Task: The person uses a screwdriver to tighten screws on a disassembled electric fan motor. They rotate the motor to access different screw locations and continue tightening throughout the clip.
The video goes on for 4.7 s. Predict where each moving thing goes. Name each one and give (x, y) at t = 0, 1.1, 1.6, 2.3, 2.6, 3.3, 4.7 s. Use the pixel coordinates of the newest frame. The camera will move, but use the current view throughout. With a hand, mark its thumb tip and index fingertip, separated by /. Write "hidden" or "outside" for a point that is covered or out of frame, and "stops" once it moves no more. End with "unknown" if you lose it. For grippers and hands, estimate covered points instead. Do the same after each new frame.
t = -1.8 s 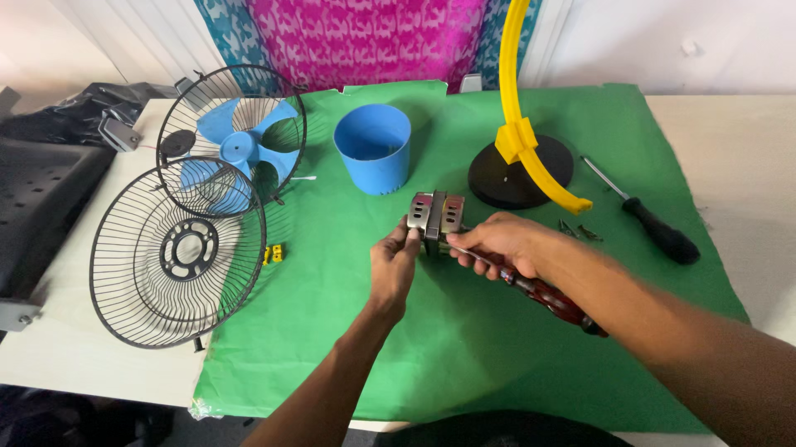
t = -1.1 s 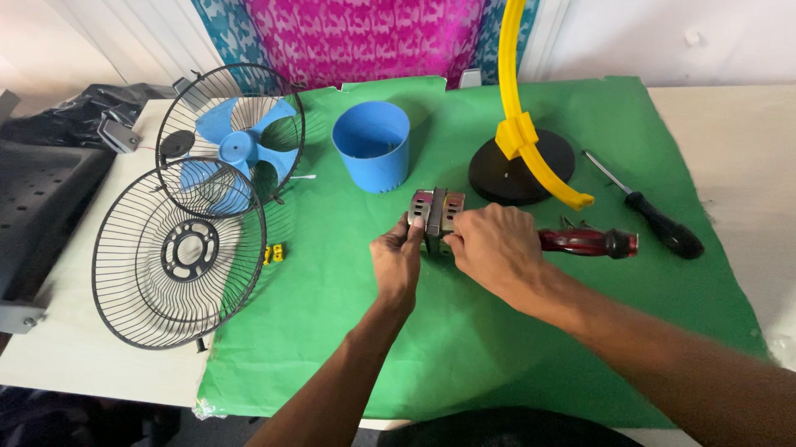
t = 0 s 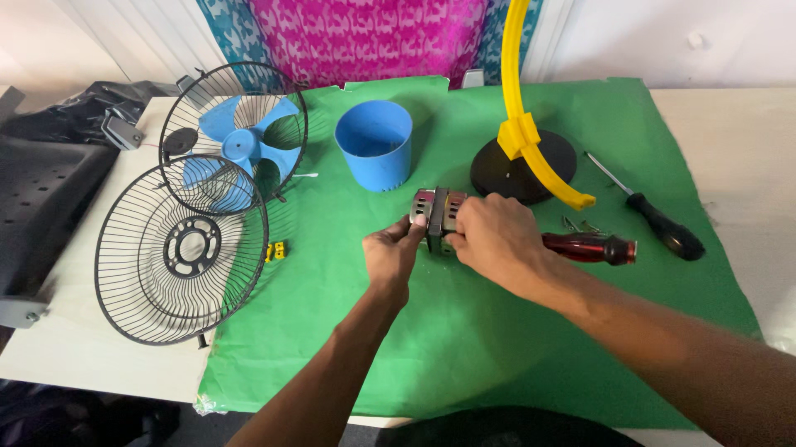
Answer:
metal fan motor: (438, 216) (439, 218) (444, 217) (453, 218) (445, 216) (447, 216) (459, 215)
red-handled screwdriver: (560, 245) (564, 264) (538, 273) (546, 263) (573, 244) (550, 265) (583, 263)
left hand: (423, 217)/(417, 212) (414, 216)/(420, 218) (425, 226)/(421, 218) (438, 228)/(429, 219) (432, 226)/(422, 227) (432, 228)/(424, 224) (458, 239)/(450, 233)
right hand: (452, 242)/(469, 241) (444, 242)/(463, 245) (462, 237)/(476, 252) (478, 245)/(484, 250) (473, 240)/(477, 240) (471, 245)/(483, 253) (506, 226)/(506, 220)

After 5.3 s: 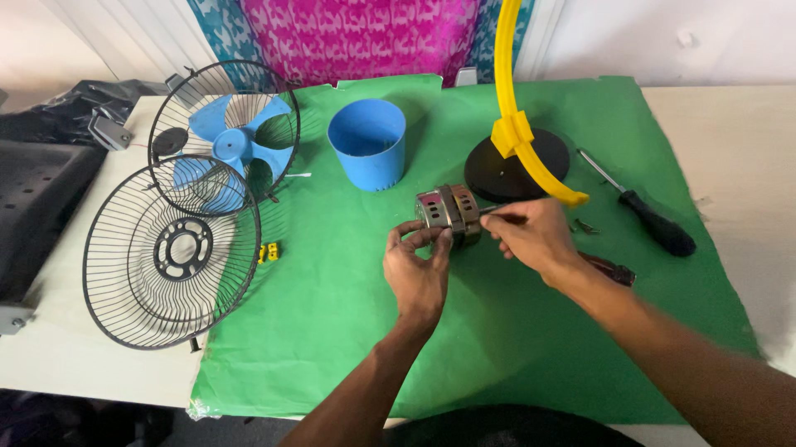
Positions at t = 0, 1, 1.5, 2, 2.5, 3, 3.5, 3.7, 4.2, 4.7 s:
long thin bolt: hidden hidden hidden hidden hidden hidden (507, 231) (512, 236) (522, 246) (533, 256)
left hand: (447, 234)/(441, 232) (440, 239)/(434, 237) (437, 231)/(428, 242) (443, 240)/(436, 238) (439, 236)/(435, 240) (439, 236)/(435, 242) (465, 221)/(461, 226) (502, 246)/(502, 233) (491, 248)/(490, 225) (429, 209)/(406, 210)
right hand: (487, 221)/(488, 222) (465, 224)/(469, 234) (464, 234)/(466, 223) (470, 222)/(471, 232) (472, 225)/(470, 227) (473, 227)/(470, 228) (518, 215)/(507, 215) (510, 236)/(498, 240) (521, 244)/(512, 241) (543, 233)/(538, 229)

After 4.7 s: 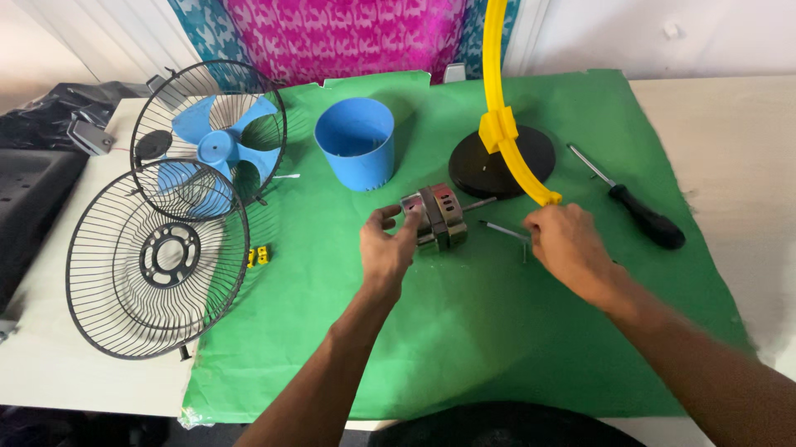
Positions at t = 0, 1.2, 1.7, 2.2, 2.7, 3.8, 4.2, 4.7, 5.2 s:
metal fan motor: (433, 216) (443, 233) (439, 221) (438, 226) (435, 223) (438, 221) stops
red-handled screwdriver: (532, 240) (532, 240) (532, 240) (557, 252) (543, 240) (548, 263) (570, 256) (546, 269) (529, 272)
left hand: (418, 209)/(396, 210) (462, 265)/(422, 215) (458, 251)/(423, 200) (461, 273)/(414, 203) (420, 245)/(397, 220) (425, 236)/(422, 235) (427, 235)/(424, 236) (426, 229)/(415, 235) (449, 221)/(454, 229)
right hand: (534, 231)/(529, 227) (529, 221)/(525, 210) (483, 230)/(477, 220) (502, 249)/(506, 231) (509, 211)/(499, 201) (467, 247)/(477, 254) (469, 244)/(473, 245) (481, 257)/(473, 253) (467, 242)/(471, 231)

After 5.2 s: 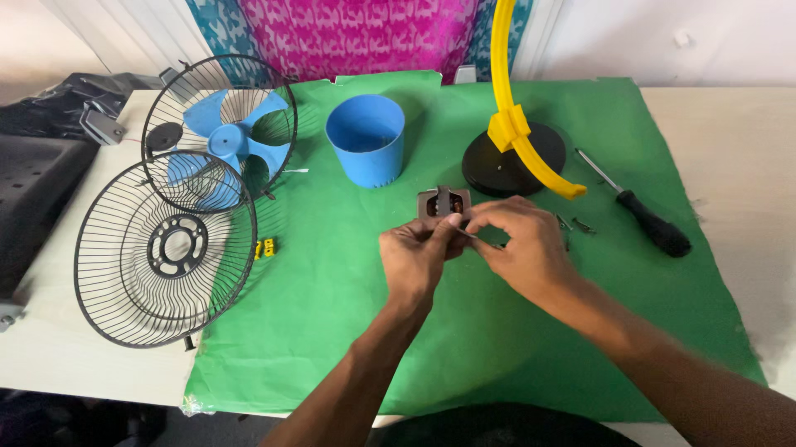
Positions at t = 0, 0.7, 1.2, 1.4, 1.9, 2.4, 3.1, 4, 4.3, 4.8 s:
metal fan motor: (444, 209) (444, 209) (446, 213) (447, 213) (442, 212) (443, 208) (459, 214) (450, 230) (448, 229) (442, 233)
red-handled screwdriver: (535, 266) (528, 246) (558, 218) (560, 215) (556, 221) (605, 195) (550, 196) (454, 176) (446, 172) (432, 195)
long thin bolt: hidden hidden (541, 235) (541, 233) (549, 240) (560, 250) stops
left hand: (454, 216)/(458, 225) (437, 228)/(446, 236) (434, 231)/(416, 212) (438, 232)/(426, 210) (448, 229)/(407, 202) (426, 189)/(413, 199) (440, 219)/(437, 220) (433, 222)/(438, 211) (425, 216)/(425, 207) (430, 238)/(436, 225)
right hand: (473, 237)/(477, 226) (517, 211)/(509, 235) (545, 197)/(545, 213) (538, 198)/(539, 208) (527, 212)/(530, 210) (566, 176)/(576, 172) (502, 196)/(510, 192) (421, 206)/(445, 183) (421, 202)/(433, 176) (425, 224)/(425, 204)

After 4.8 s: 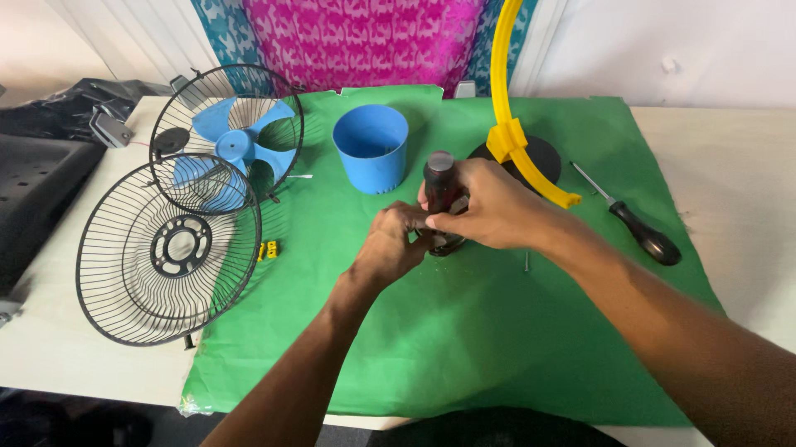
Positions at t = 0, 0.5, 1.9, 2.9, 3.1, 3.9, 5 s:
metal fan motor: (445, 236) (439, 219) (444, 221) (445, 224) (445, 233) (447, 239) (442, 241)
red-handled screwdriver: (439, 194) (470, 204) (471, 198) (467, 196) (466, 199) (453, 207) (451, 212)
left hand: (434, 241)/(439, 228) (455, 242)/(458, 231) (463, 238)/(463, 232) (460, 238)/(455, 235) (451, 243)/(450, 237) (457, 243)/(453, 243) (442, 241)/(429, 241)
right hand: (431, 223)/(431, 205) (454, 229)/(467, 207) (448, 223)/(460, 200) (449, 225)/(447, 190) (459, 234)/(444, 213) (448, 236)/(428, 211) (442, 244)/(430, 219)

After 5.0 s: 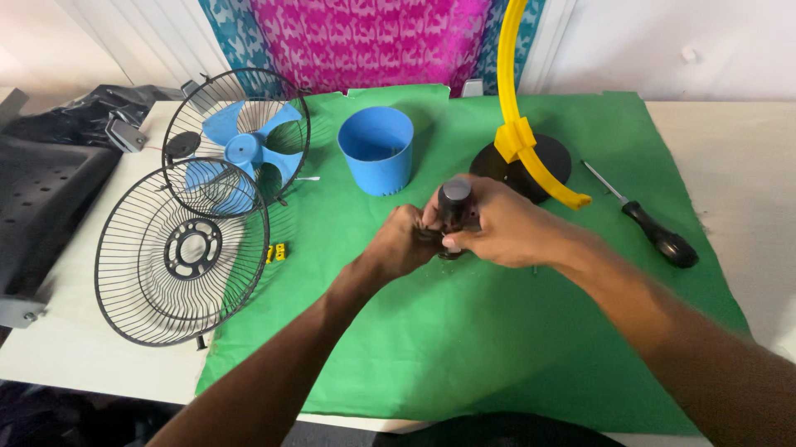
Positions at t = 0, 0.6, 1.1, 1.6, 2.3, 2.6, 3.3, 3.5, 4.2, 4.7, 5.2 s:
metal fan motor: (448, 242) (443, 229) (446, 238) (441, 226) (446, 235) (448, 235) (444, 236) (439, 224) (440, 227) (446, 236) (437, 219)
red-handled screwdriver: (454, 214) (447, 206) (455, 198) (456, 190) (458, 195) (457, 198) (462, 201) (463, 204) (460, 199) (457, 196) (475, 204)
left hand: (447, 242)/(434, 241) (445, 238)/(446, 240) (460, 240)/(463, 239) (456, 235)/(457, 238) (459, 235)/(464, 231) (460, 237)/(461, 228) (461, 236)/(460, 240) (456, 237)/(458, 228) (465, 237)/(467, 230) (457, 243)/(458, 239) (464, 246)/(459, 235)
right hand: (445, 247)/(432, 221) (434, 230)/(442, 206) (439, 228)/(436, 206) (439, 213)/(439, 185) (435, 212)/(449, 195) (429, 218)/(458, 189) (429, 227)/(436, 212) (425, 212)/(449, 193) (448, 229)/(431, 207) (439, 225)/(447, 196) (468, 239)/(453, 226)

